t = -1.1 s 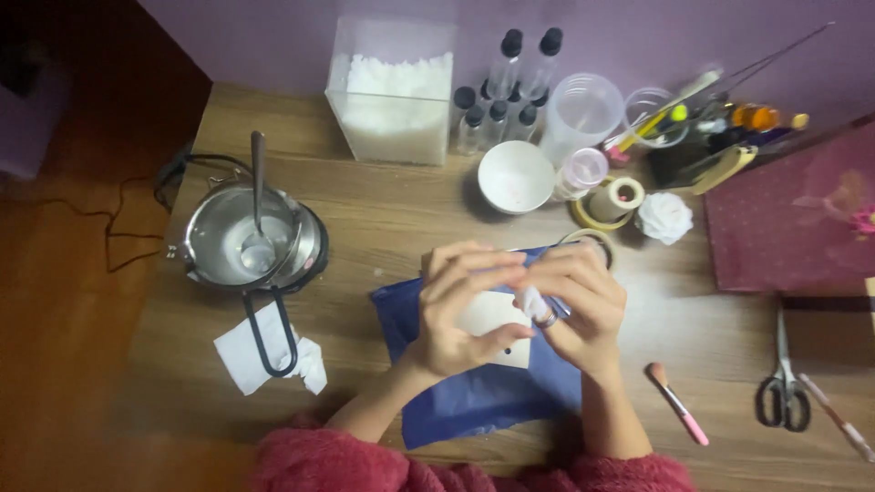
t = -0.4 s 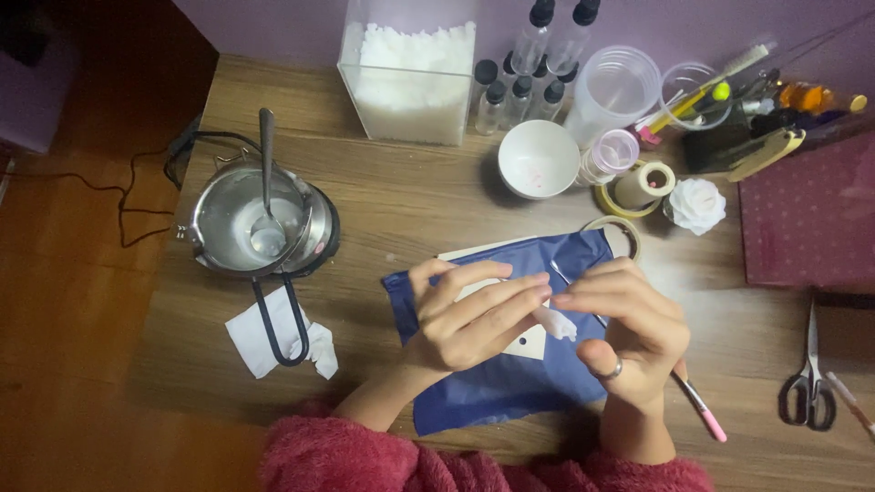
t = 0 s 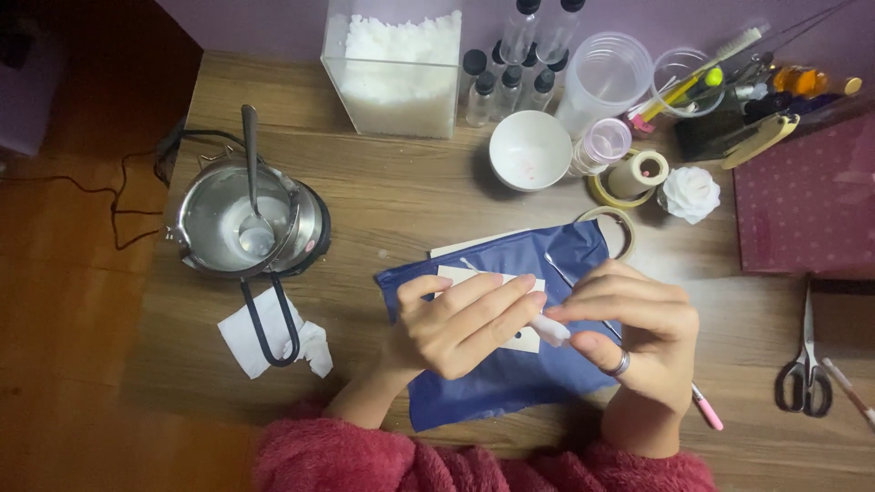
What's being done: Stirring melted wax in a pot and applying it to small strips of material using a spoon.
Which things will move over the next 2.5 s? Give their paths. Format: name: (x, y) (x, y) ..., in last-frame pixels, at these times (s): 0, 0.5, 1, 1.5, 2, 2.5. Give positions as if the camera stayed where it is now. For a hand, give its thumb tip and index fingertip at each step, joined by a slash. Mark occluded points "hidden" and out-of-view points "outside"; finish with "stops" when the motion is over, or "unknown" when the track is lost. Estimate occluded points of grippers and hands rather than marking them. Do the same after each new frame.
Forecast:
small white wax flower bud: (550, 328) (555, 327) (558, 329) (567, 341) (560, 322) (556, 312)
left hand: (532, 312)/(541, 295) (539, 312)/(547, 295) (558, 325)/(547, 295) (566, 328)/(566, 308) (554, 310)/(556, 297) (544, 294)/(546, 280)
right hand: (573, 341)/(552, 313) (575, 339)/(559, 318) (559, 358)/(562, 306) (561, 354)/(554, 322) (542, 341)/(537, 303) (566, 339)/(568, 291)

